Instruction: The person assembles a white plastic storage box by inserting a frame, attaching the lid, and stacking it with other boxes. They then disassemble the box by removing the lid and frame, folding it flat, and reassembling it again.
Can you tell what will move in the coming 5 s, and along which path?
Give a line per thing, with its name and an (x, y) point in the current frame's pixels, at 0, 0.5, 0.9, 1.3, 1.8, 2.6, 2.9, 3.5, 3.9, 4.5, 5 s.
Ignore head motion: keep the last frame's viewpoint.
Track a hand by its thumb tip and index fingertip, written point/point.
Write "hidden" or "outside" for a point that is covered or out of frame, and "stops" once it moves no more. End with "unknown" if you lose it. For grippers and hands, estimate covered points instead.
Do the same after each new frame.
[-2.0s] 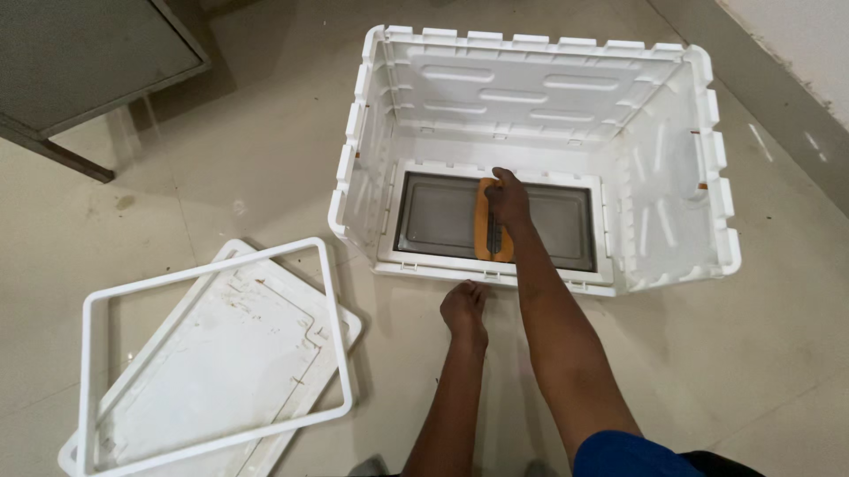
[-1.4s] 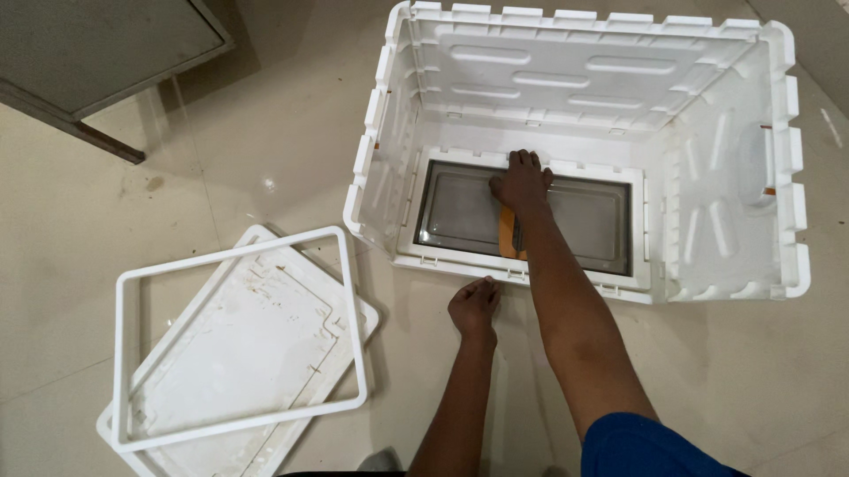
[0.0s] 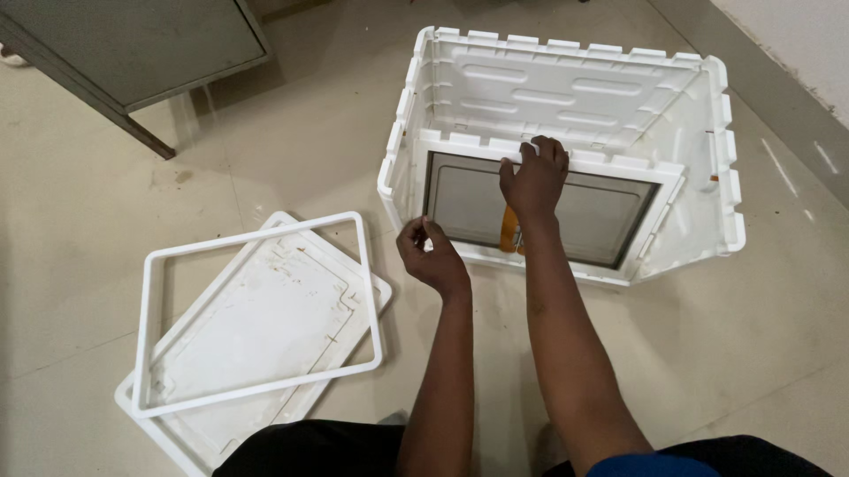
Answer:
white folding storage box with doors: (560, 159) (564, 166) (565, 169) (569, 174) (570, 176) (558, 179) (545, 180) (558, 188) (563, 189) (560, 189) (565, 185)
left hand: (427, 221)/(424, 221) (400, 219)/(382, 212) (402, 226)/(386, 217) (401, 225)/(386, 215) (401, 225)/(387, 216) (412, 224)/(377, 219) (405, 225)/(370, 224) (433, 220)/(382, 219) (433, 226)/(385, 217) (437, 226)/(386, 218) (441, 225)/(408, 206)
right hand: (505, 162)/(523, 150) (518, 203)/(532, 189) (518, 233)/(530, 218) (524, 242)/(533, 226) (525, 248)/(532, 230) (536, 245)/(543, 226) (605, 238)/(607, 224) (749, 309)/(755, 296) (763, 306)/(773, 296) (726, 289)/(764, 284) (728, 280)/(757, 268)

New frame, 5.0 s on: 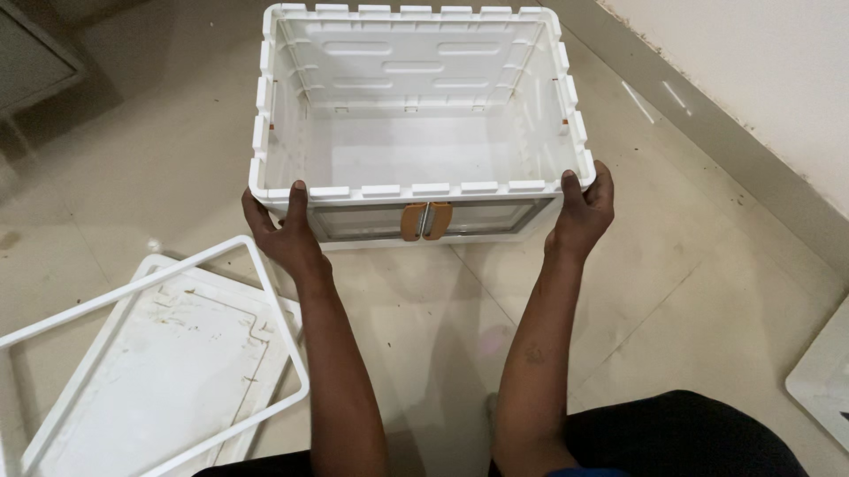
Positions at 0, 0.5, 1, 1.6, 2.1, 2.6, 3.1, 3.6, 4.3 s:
white folding storage box with doors: (421, 123) (398, 120) (341, 129) stops
white rectangular rim frame: (149, 378) (149, 378) (149, 378) (149, 378) (87, 372) outside outside (251, 82) (327, 65)
left hand: (303, 187)/(265, 176) (298, 180)/(246, 180) (266, 201)/(245, 192) (190, 294)/(182, 285) (113, 380)/(110, 377) (94, 354)/(101, 336) outside (130, 66)/(61, 42) (187, 118)/(184, 118)
right hand: (567, 175)/(587, 158) (557, 145)/(578, 130) (532, 171)/(557, 167) (319, 241)/(310, 237) (248, 328)/(270, 300) (204, 306)/(204, 281) (279, 188)/(295, 160) (493, 92)/(501, 74) (519, 106)/(525, 95)

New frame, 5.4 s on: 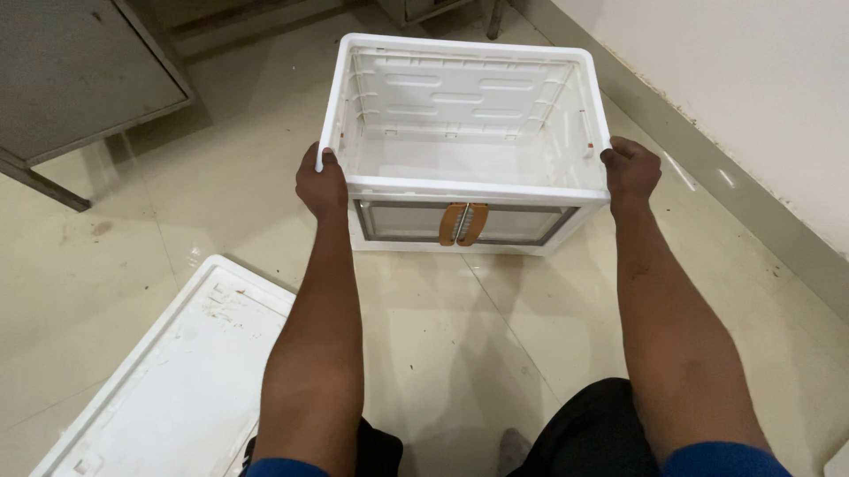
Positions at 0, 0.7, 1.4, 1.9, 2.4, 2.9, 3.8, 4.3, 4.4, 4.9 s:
white rectangular rim frame: (464, 117) (468, 113) (465, 114) (479, 115) (481, 111) (467, 107) stops
left hand: (326, 151)/(318, 144) (335, 151)/(328, 140) (335, 164)/(329, 145) (342, 149)/(337, 140) (345, 141)/(339, 135) (334, 147)/(329, 139) (329, 148)/(328, 135) (325, 140)/(329, 129) (329, 144)/(330, 132) (334, 154)/(324, 132)
right hand: (605, 154)/(614, 139) (612, 159)/(618, 145) (611, 159)/(620, 147) (635, 159)/(635, 144) (638, 158)/(635, 145) (619, 156)/(621, 136) (627, 151)/(624, 137) (631, 143)/(633, 132) (631, 148)/(630, 136) (621, 154)/(622, 143)

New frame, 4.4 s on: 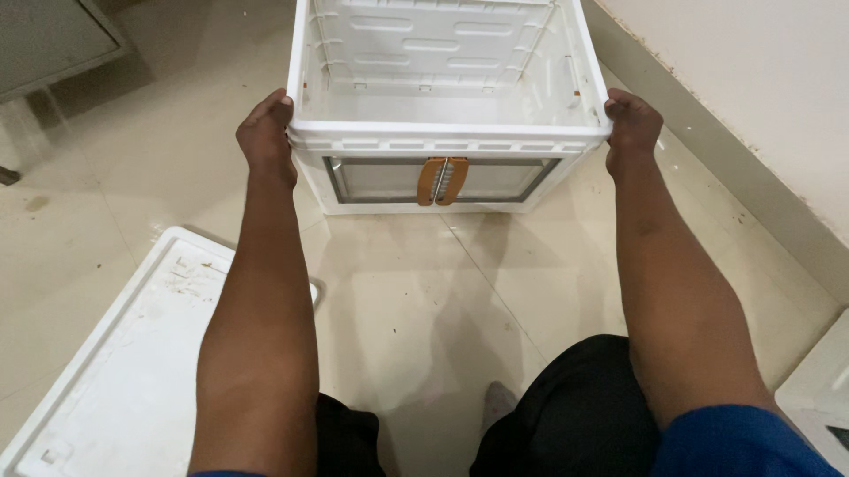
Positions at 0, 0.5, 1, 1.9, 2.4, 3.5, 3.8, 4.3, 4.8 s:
white rectangular rim frame: (443, 50) (439, 50) (440, 52) (453, 51) (437, 62) (430, 85) (424, 98) (419, 158) (423, 152)
left hand: (291, 102)/(291, 89) (297, 113)/(284, 89) (293, 116)/(283, 93) (306, 126)/(293, 101) (285, 119)/(277, 103) (290, 128)/(292, 108) (279, 108)/(281, 95) (266, 110)/(253, 78) (277, 110)/(256, 82)
right hand: (609, 103)/(607, 91) (598, 110)/(599, 99) (594, 109)/(595, 100) (597, 124)/(598, 93) (584, 118)/(590, 114) (539, 115)/(566, 93) (534, 112)/(552, 91) (528, 87)/(542, 48) (525, 60)/(530, 45)

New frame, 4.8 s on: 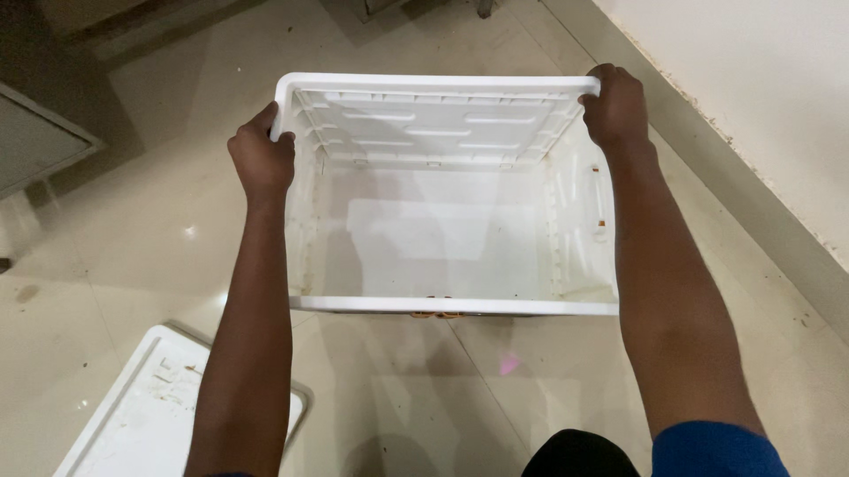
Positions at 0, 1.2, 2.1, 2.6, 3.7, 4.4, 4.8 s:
white rectangular rim frame: (447, 193) (451, 194) (443, 194) (473, 173) (467, 158) (568, 270) (568, 270)
white plastic lid: (166, 413) (166, 413) (166, 413) (166, 413) (166, 413) (166, 413) (154, 453)
left hand: (289, 137)/(269, 105) (289, 134)/(276, 97) (282, 170)/(272, 157) (377, 198)/(383, 188) (397, 186)/(392, 156) (207, 205)/(184, 187) (244, 218)/(227, 185)
right hand: (582, 97)/(591, 80) (593, 112)/(609, 87) (609, 155)/(619, 122) (492, 221)/(496, 204) (451, 213)/(438, 177) (338, 339)/(356, 312) (330, 341)/(342, 324)

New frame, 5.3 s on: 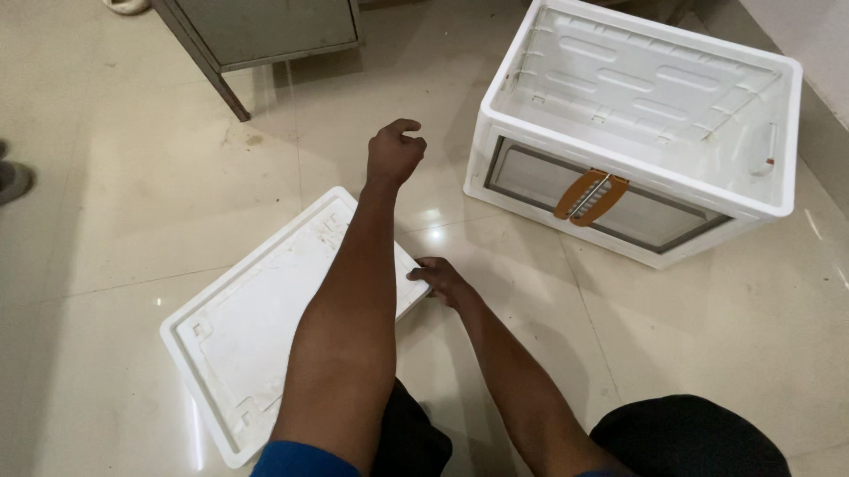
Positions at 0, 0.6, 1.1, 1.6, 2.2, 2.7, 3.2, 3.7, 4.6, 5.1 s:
white plastic lid: (292, 325) (334, 182) (674, 45) outside outside outside outside outside outside outside
left hand: (418, 145)/(417, 127) (478, 95)/(483, 78) (404, 62)/(406, 44) (532, 81)/(497, 72) (534, 107)/(521, 97) (534, 109)/(522, 98) (549, 107)/(535, 93) (537, 109)/(527, 97) (514, 105)/(511, 101) (532, 90)/(527, 89)
right hand: (407, 275)/(405, 266) (456, 169)/(451, 161) (757, 119)/(746, 110) outside outside outside/(848, 222) outside/(842, 240) outside outside (847, 243)/outside

